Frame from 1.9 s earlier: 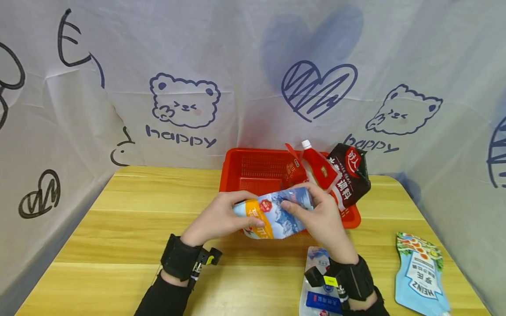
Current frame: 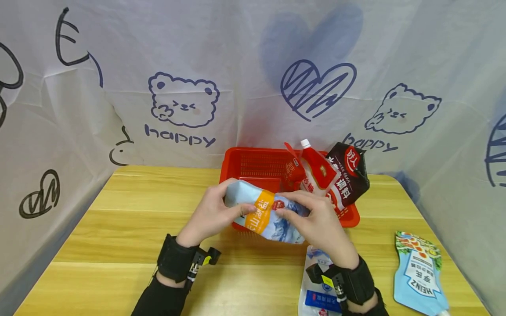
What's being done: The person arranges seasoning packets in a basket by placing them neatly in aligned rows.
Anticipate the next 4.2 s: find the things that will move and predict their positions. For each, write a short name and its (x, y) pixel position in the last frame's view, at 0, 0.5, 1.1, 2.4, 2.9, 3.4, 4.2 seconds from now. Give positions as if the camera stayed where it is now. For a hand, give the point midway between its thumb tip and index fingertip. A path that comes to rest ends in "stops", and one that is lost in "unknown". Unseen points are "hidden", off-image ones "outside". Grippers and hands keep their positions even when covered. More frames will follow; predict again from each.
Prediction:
light blue salt pouch with orange band: (267, 213) (264, 201) (265, 190) (270, 214) (273, 214) (284, 162) (270, 177)
left hand: (252, 198) (243, 181) (255, 189) (265, 208) (265, 207) (247, 195) (248, 218)
right hand: (274, 203) (278, 196) (281, 191) (278, 182) (278, 188) (291, 140) (270, 155)

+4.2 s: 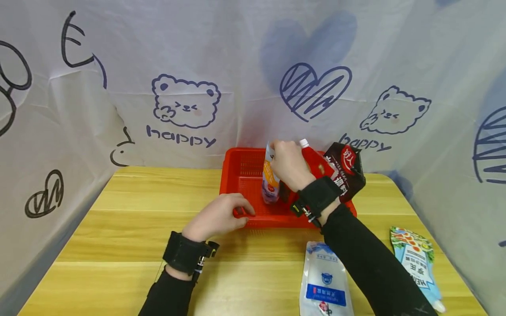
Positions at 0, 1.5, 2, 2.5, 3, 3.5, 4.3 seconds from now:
light blue salt pouch with orange band: (270, 176) (283, 175) stops
right hand: (270, 155) (297, 150) (320, 185) (316, 234) (317, 253) (315, 252) (311, 247)

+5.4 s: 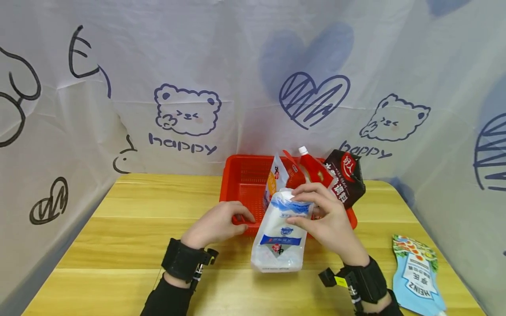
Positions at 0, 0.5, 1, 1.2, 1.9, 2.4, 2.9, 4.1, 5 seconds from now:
white salt pouch with blue band: (282, 233) (268, 222) (268, 218) (267, 217) (263, 215) (262, 219) (263, 214) stops
left hand: (248, 222) (250, 216) (256, 194) (263, 203) (264, 210) (261, 218) (258, 212) (250, 205) (249, 192)
right hand: (286, 208) (276, 199) (276, 199) (275, 199) (273, 192) (267, 208) (276, 203) (274, 204) (272, 206)

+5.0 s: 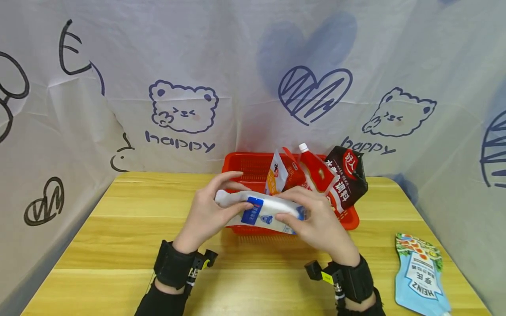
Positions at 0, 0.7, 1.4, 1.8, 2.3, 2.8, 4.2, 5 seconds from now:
white salt pouch with blue band: (260, 212) (260, 205) (265, 217) (264, 210) (263, 195) (266, 196) (276, 202) (264, 154)
left hand: (247, 192) (249, 199) (255, 207) (248, 197) (257, 200) (257, 203) (255, 202) (245, 221)
right hand: (271, 206) (274, 200) (267, 207) (272, 200) (278, 190) (284, 185) (294, 181) (273, 135)

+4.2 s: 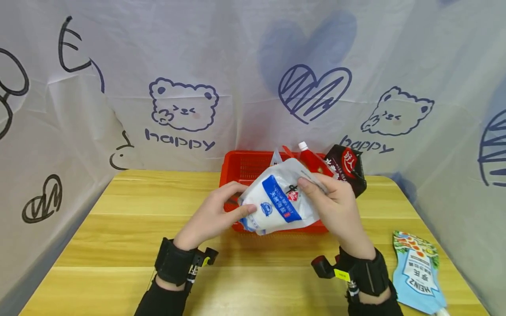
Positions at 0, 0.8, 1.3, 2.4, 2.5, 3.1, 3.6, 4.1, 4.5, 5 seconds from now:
white salt pouch with blue band: (277, 200) (265, 152) (256, 165) (255, 184) stops
left hand: (255, 200) (245, 219) stops
right hand: (294, 179) (273, 133) (261, 150) (255, 162) (255, 160) (315, 152) (381, 187) (410, 234) (415, 249) (411, 243)

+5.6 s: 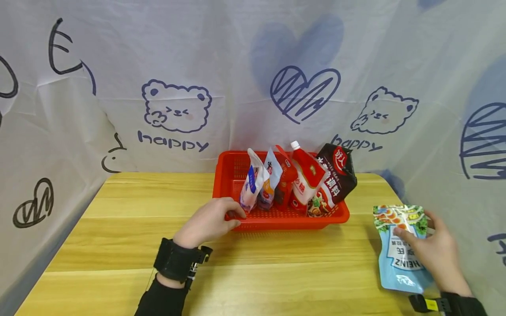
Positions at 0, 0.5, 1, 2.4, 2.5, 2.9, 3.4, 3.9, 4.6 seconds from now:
light blue Heinz salad dressing pouch: (402, 248) (381, 227) (329, 207) (271, 198) (270, 199) (262, 201) (261, 204) (260, 220) (271, 196)
left hand: (241, 218) (241, 218) (241, 218) (245, 208) (247, 205) (260, 205) (257, 207) (255, 222) (251, 205)
right hand: (403, 215) (386, 196) (338, 179) (276, 174) (276, 174) (270, 178) (273, 179) (267, 197) (285, 176)

